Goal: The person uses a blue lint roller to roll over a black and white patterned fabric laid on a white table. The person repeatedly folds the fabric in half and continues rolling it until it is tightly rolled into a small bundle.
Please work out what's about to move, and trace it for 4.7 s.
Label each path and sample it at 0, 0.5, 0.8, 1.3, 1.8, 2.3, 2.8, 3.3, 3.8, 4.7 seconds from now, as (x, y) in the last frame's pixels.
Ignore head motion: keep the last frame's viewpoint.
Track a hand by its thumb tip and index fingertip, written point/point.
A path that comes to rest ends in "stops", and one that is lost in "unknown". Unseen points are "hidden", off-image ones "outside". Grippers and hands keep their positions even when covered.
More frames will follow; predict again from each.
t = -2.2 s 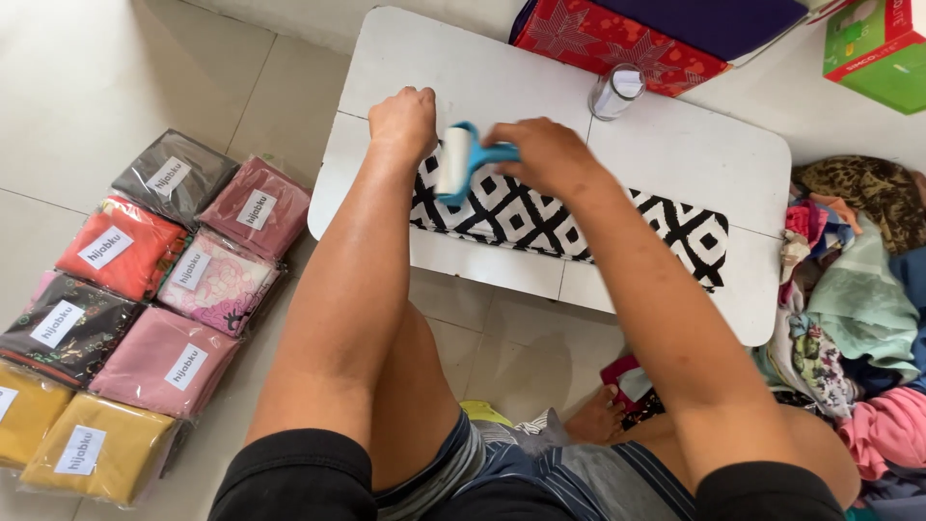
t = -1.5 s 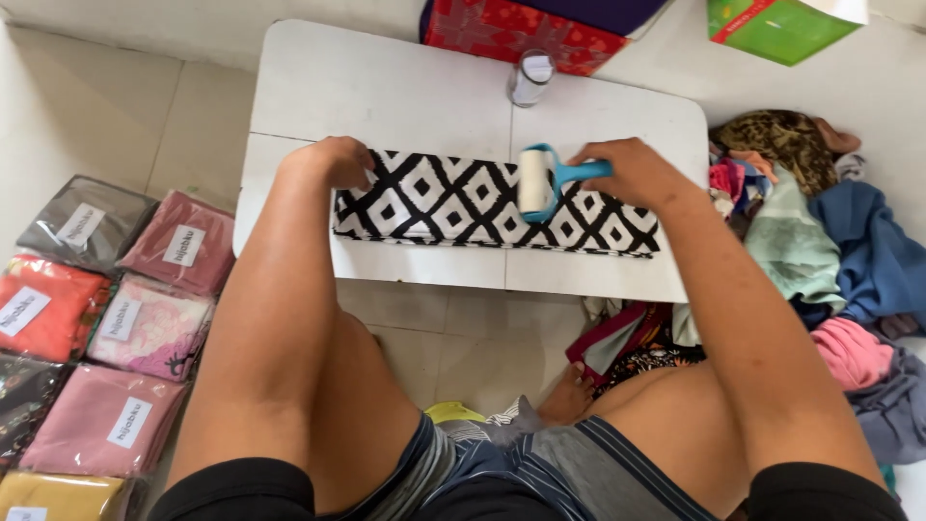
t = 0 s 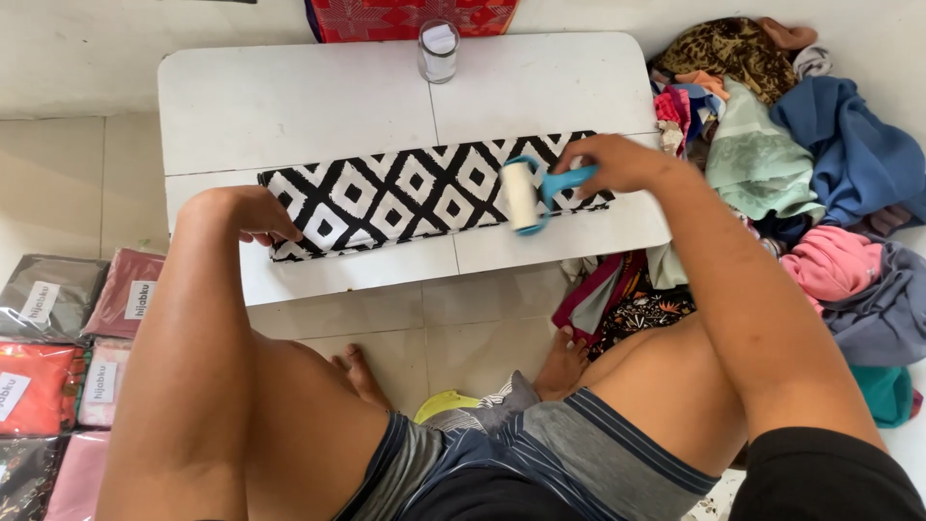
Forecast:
blue lint roller: (535, 191) (586, 176) (479, 206) (313, 235) (491, 198) (624, 185) outside outside stops
left hand: (295, 243)/(285, 233) (292, 240)/(275, 240) (283, 198)/(272, 191) (278, 188)/(285, 185) (294, 209)/(292, 206) (291, 204)/(287, 201) (346, 197)/(341, 181) (433, 212)/(411, 162) (451, 206)/(414, 171) (492, 160)/(453, 129)
right hand: (580, 199)/(563, 175) (632, 187)/(614, 165) (510, 207)/(490, 189) (334, 235)/(311, 219) (523, 208)/(507, 185) (672, 194)/(658, 166) outside outside (575, 156)/(605, 156) (597, 143)/(600, 152)

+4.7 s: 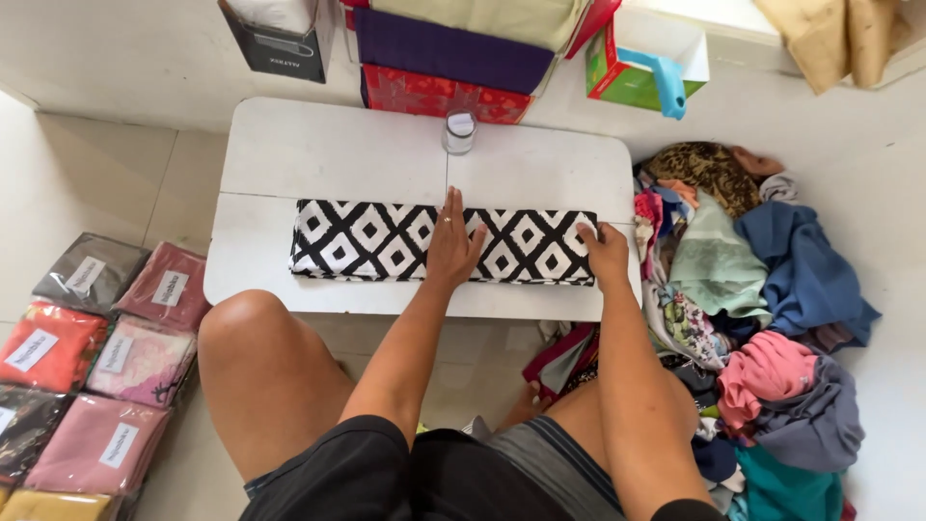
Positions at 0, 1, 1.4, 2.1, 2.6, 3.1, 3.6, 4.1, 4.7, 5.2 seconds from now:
blue lint roller: (655, 72) (655, 72) (655, 72) (655, 72) (655, 72) (663, 89) (472, 231) (527, 241) (501, 243) (525, 266)
black and white patterned fabric: (441, 243) (461, 253) stops
left hand: (482, 223)/(454, 191) (419, 237)/(407, 228) (394, 239)/(384, 229) (444, 264)/(435, 220) (426, 275)/(431, 233) (411, 288)/(423, 263) (393, 276)/(397, 239) (392, 282)/(401, 242) (390, 276)/(394, 241) (382, 283)/(394, 239)
right hand: (581, 223)/(584, 231) (473, 235)/(476, 221) (505, 235)/(511, 216) (466, 252)/(486, 217) (658, 112)/(656, 123) (692, 100)/(721, 58) (496, 236)/(487, 217) (552, 246)/(534, 230) (529, 255)/(515, 235) (551, 273)/(534, 256)

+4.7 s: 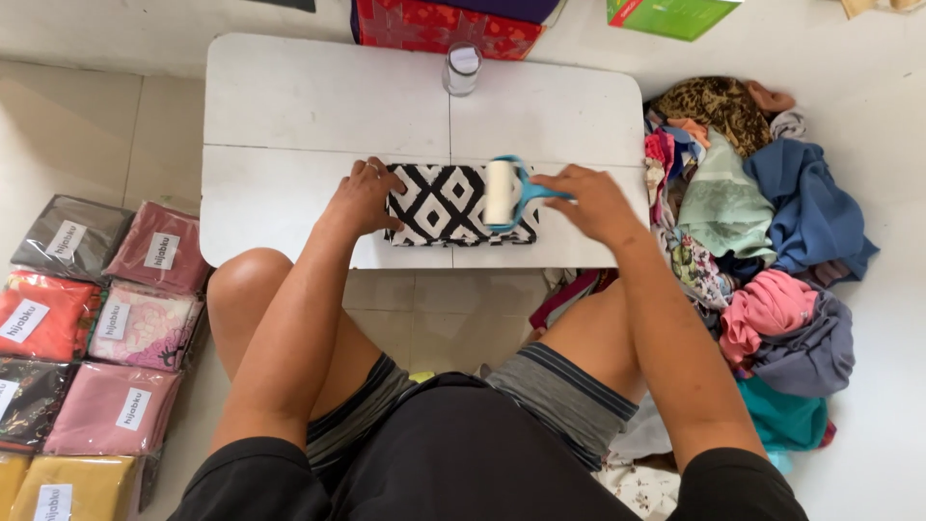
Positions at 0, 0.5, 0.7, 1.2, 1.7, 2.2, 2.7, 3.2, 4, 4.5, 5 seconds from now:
blue lint roller: (512, 192) (536, 217) (504, 217) (441, 224) (422, 227) (483, 199) (422, 190) (438, 189) (541, 195) (535, 188) (537, 222)
left hand: (396, 232)/(398, 193) (387, 239)/(397, 191) (387, 238)/(398, 189) (372, 208)/(387, 175) (379, 202)/(385, 177) (388, 210)/(381, 176) (382, 209)/(381, 170) (388, 213)/(393, 182) (391, 214)/(398, 182) (395, 228)/(405, 187) (391, 234)/(403, 191)
right hand: (547, 205)/(532, 184) (567, 223)/(548, 206) (536, 221)/(516, 205) (465, 228)/(446, 212) (446, 231)/(427, 214) (510, 204)/(493, 187) (454, 192)/(434, 174) (470, 194)/(453, 174) (575, 207)/(564, 187) (546, 214)/(555, 192) (552, 239)/(559, 221)

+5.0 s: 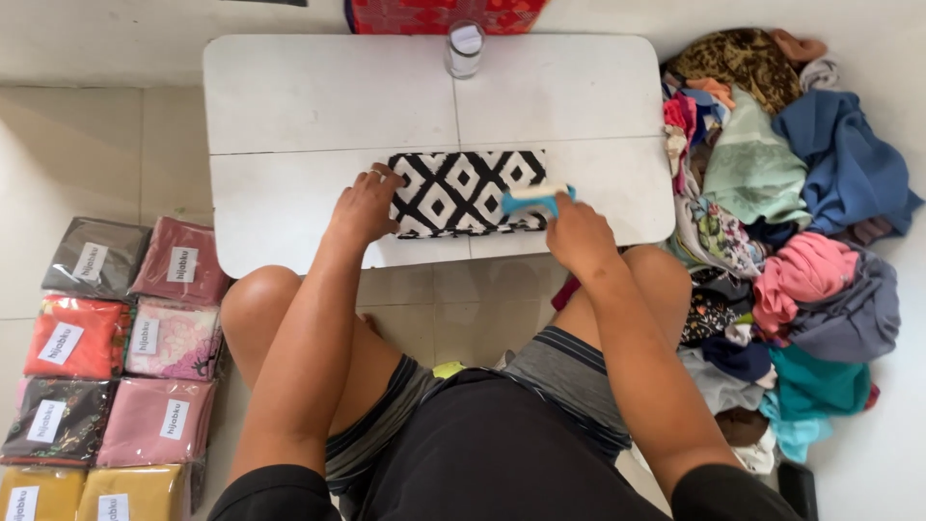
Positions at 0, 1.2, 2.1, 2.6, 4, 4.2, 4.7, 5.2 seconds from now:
blue lint roller: (540, 203) (440, 216) (434, 191) (390, 195) (406, 217) (405, 216) (481, 214) (537, 210)
left hand: (392, 231)/(399, 186) (384, 219)/(390, 190) (373, 202)/(365, 171) (365, 198)/(359, 170) (367, 190)/(361, 160) (362, 190)/(356, 157) (388, 218)/(389, 193) (398, 195)/(404, 170)
right hand: (555, 220)/(561, 200) (484, 221)/(456, 203) (476, 184)/(448, 172) (430, 189)/(405, 177) (450, 218)/(425, 201) (445, 216)/(419, 199) (523, 215)/(496, 197) (559, 217)/(559, 192)

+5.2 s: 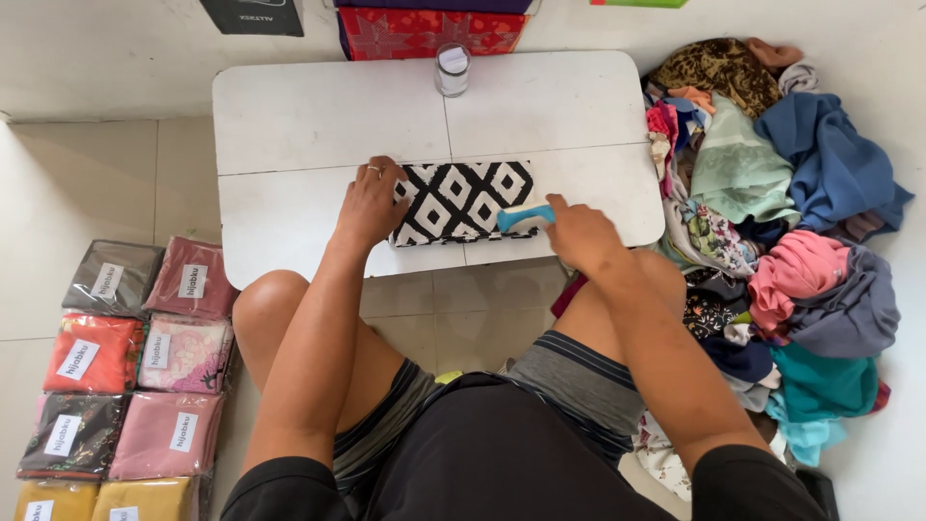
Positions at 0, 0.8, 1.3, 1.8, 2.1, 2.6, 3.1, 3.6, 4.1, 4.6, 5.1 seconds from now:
blue lint roller: (528, 217) (545, 207) outside outside outside outside outside outside outside (496, 174) (476, 180)
black and white patterned fabric: (462, 201) (462, 201) (462, 201) (468, 217) (464, 209) (446, 167) (454, 208) stops
left hand: (396, 208)/(401, 184) (421, 191)/(419, 160) (404, 215)/(410, 178) (419, 195)/(436, 188) (404, 197)/(415, 178) (389, 202)/(399, 198) (404, 234)/(413, 201) (413, 226)/(415, 200) (402, 220)/(415, 201) (394, 227)/(397, 196) (391, 220)/(394, 193)
right hand: (551, 224)/(551, 200) (579, 214)/(576, 194) outside (497, 206)/(473, 138) (516, 196)/(499, 175) (528, 186)/(521, 186) (505, 232)/(487, 183) (535, 126)/(537, 84) outside (522, 182)/(513, 167) (494, 179)/(485, 167)

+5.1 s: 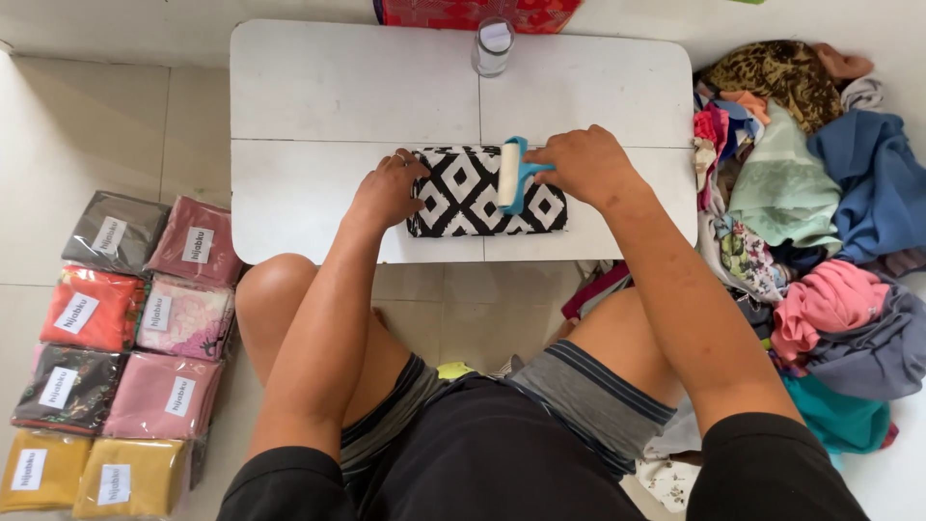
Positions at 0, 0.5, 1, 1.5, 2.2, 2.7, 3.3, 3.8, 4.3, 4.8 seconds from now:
blue lint roller: (519, 174) (462, 168) (426, 167) (443, 172) (551, 177) (443, 212) (589, 210) (559, 175) (560, 180) (578, 220)
left hand: (419, 202)/(425, 174) (412, 189)/(412, 164) (397, 177)/(399, 157) (414, 189)/(423, 167) (423, 219)/(426, 184) (415, 190)/(427, 174) (416, 226)/(426, 172) (416, 225)/(426, 171) (417, 227)/(427, 172) (426, 204)/(428, 172)
right hand: (536, 172)/(527, 158) (491, 168)/(470, 155) (460, 168)/(438, 156) (477, 169)/(456, 155) (586, 184)/(568, 166) (477, 217)/(458, 201) (620, 216)/(604, 198) (570, 206)/(578, 177) (572, 201)/(580, 182) (611, 235)/(598, 211)

